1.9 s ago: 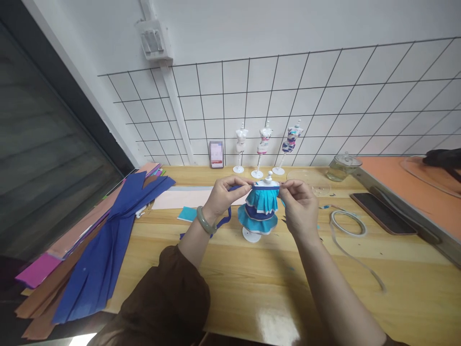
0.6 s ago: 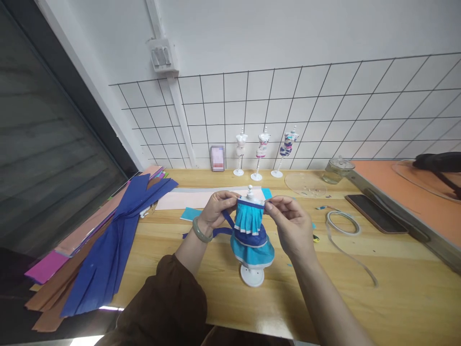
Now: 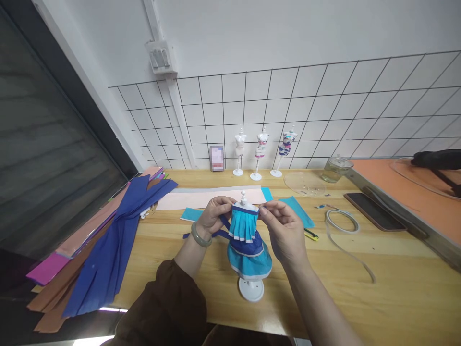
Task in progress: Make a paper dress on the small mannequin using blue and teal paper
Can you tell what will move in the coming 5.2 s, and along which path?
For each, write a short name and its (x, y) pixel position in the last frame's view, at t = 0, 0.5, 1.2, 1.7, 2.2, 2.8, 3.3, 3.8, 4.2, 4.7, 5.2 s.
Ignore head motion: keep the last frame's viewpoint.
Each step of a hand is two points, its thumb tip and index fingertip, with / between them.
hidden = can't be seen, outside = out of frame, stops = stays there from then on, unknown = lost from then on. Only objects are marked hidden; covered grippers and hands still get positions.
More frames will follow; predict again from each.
small mannequin in tiered teal and blue paper dress: (247, 246) (267, 250) (275, 256) (278, 257) (290, 268) (293, 274) (293, 276) (293, 276) (292, 268) (269, 242) (254, 211)
narrow dark blue paper strip: (224, 220) (233, 226) (237, 234) (241, 238) (266, 231) (273, 232) (295, 249) (295, 251) (272, 221) (236, 241) (235, 205)
left hand: (232, 206)/(231, 207) (251, 216)/(248, 215) (263, 229)/(262, 225) (268, 228)/(265, 225) (287, 248)/(290, 245) (289, 251)/(293, 247) (291, 248)/(295, 241) (295, 245)/(299, 241) (297, 235)/(298, 231) (274, 209)/(275, 205) (257, 184)/(258, 182)
right hand: (261, 210)/(265, 206) (279, 209)/(284, 206) (290, 221)/(293, 217) (300, 230)/(295, 219) (324, 246)/(312, 235) (323, 249)/(311, 242) (324, 253)/(310, 247) (322, 251)/(311, 239) (314, 235)/(310, 225) (286, 208)/(284, 203) (267, 187)/(266, 181)

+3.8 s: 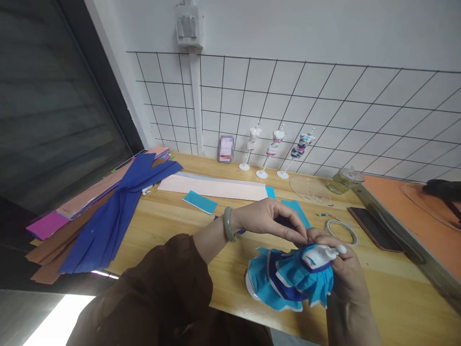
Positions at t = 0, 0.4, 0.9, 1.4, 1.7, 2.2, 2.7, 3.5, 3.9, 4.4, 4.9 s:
small mannequin in tiered teal and blue paper dress: (292, 275) (291, 267) (270, 239) (260, 206) (267, 193) (269, 190) (267, 185) stops
narrow dark blue paper strip: (301, 252) (280, 219) (238, 232) (242, 196) (241, 159) (247, 171) (245, 174) (240, 200) (225, 226) (218, 235) (217, 231)
left hand: (303, 246)/(307, 242) (307, 236)/(307, 233) (284, 208)/(284, 204) (270, 179)/(270, 178) (256, 165)/(255, 165) (256, 176)/(255, 180) (262, 177)/(263, 179) (242, 207)/(244, 203) (200, 217)/(199, 219) (203, 222)/(204, 216) (241, 240)/(240, 242)
right hand: (331, 256)/(319, 243) (322, 239)/(317, 230) (295, 209)/(293, 204) (281, 184)/(279, 178) (287, 174)/(286, 168) (291, 173)/(291, 164) (289, 176)/(286, 170) (302, 220)/(297, 217) (305, 259)/(298, 256) (285, 259)/(284, 258) (280, 250)/(278, 248)

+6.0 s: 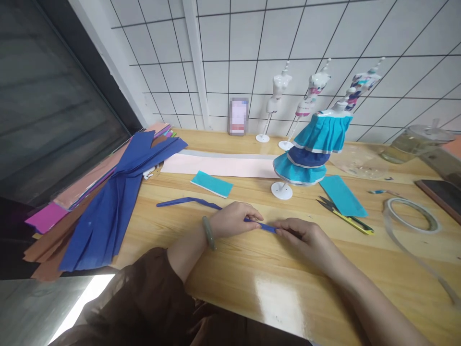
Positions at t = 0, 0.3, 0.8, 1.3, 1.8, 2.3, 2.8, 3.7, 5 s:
narrow dark blue paper strip: (243, 218) (257, 225) (253, 225) (251, 225) (251, 219) (251, 217) (253, 216) (255, 221) (251, 222)
left hand: (259, 227)/(264, 223) (258, 225)/(260, 226) (252, 225)/(253, 225) (251, 227)/(251, 226) (253, 219)/(253, 218) (250, 217)/(254, 215) (249, 218)/(254, 217) (253, 225)/(252, 224) (253, 223)/(248, 226)
right hand: (279, 231)/(267, 226) (280, 232)/(274, 235) (280, 233)/(274, 232) (281, 234)/(274, 232) (286, 233)/(280, 230) (289, 231)/(284, 231) (291, 231)/(286, 232) (282, 226)/(280, 224) (280, 237)/(272, 227)

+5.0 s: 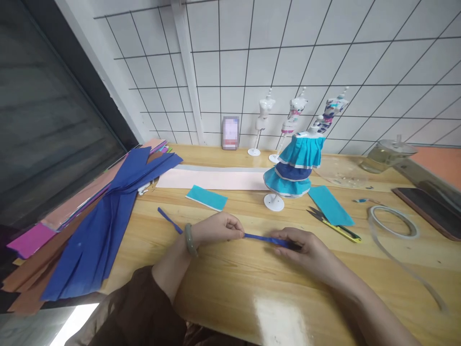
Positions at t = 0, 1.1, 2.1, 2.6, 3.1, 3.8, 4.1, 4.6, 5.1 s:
narrow dark blue paper strip: (246, 235) (234, 225) (237, 224) (240, 229) (244, 234) (234, 222) (233, 221) (235, 220) (236, 222)
left hand: (247, 237)/(243, 239) (235, 226)/(231, 230) (239, 226)/(236, 228) (242, 231)/(241, 233) (242, 236)/(243, 238) (235, 225)/(233, 227) (234, 224)/(231, 226) (235, 223)/(233, 223) (238, 219)/(236, 226)
right hand: (274, 249)/(266, 239) (294, 232)/(292, 234) unknown

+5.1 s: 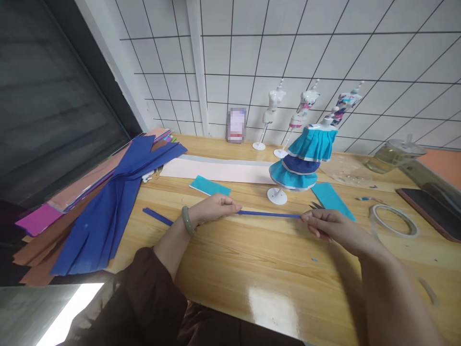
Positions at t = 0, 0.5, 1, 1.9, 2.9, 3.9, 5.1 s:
narrow dark blue paper strip: (240, 212) (241, 215) (248, 224) (245, 220) (244, 218) (247, 220) (237, 211)
left hand: (242, 209)/(240, 216) (243, 215)/(238, 221) (250, 222)/(242, 233) (246, 223)/(248, 219) (244, 218)/(247, 217) (246, 218)/(245, 220) (243, 217)/(242, 212)
right hand: (303, 217)/(313, 233) (299, 219)/(298, 223) (260, 228)/(251, 220) (262, 226)/(258, 223) (266, 228)/(261, 226) (264, 229)/(261, 231) (268, 221)/(266, 234)

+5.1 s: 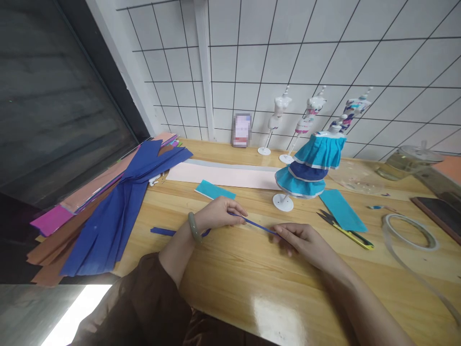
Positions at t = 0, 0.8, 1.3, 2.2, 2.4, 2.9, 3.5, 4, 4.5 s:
narrow dark blue paper strip: (243, 217) (244, 222) (246, 227) (251, 234) (250, 234) (246, 228) (254, 233) (256, 237) (246, 231)
left hand: (248, 224)/(247, 218) (246, 225)/(245, 221) (248, 230)/(248, 225) (251, 235)/(249, 235) (250, 235)/(247, 236) (246, 230)/(243, 230) (255, 230)/(258, 227) (256, 233)/(252, 240) (253, 226)/(244, 238)
right hand: (274, 229)/(272, 241) (274, 236)/(275, 250) (271, 238)/(265, 243) (266, 242)/(274, 255) (266, 243)/(275, 257) (275, 241)/(282, 255) (272, 243)/(280, 257) (275, 243)/(280, 257) (280, 240)/(284, 254)

